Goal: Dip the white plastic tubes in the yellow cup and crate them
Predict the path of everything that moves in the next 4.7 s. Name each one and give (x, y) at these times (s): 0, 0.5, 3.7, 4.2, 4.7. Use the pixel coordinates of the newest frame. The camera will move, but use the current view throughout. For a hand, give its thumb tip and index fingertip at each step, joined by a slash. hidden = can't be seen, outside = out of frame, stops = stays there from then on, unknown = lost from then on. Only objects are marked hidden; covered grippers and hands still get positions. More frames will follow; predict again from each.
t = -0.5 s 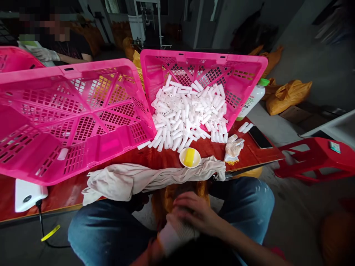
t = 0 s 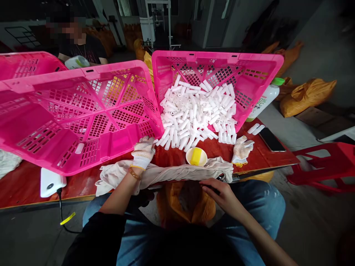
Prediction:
white plastic tube: (79, 148) (79, 148) (79, 148) (135, 162) (177, 172)
white plastic tube: hidden hidden (214, 154) (200, 168) (203, 180)
left hand: (157, 152)/(153, 146) (183, 168)/(181, 166) unknown
right hand: (204, 189)/(200, 186) (198, 177)/(190, 168) (216, 165)/(213, 160) (203, 173)/(198, 170) (205, 188)/(198, 181)

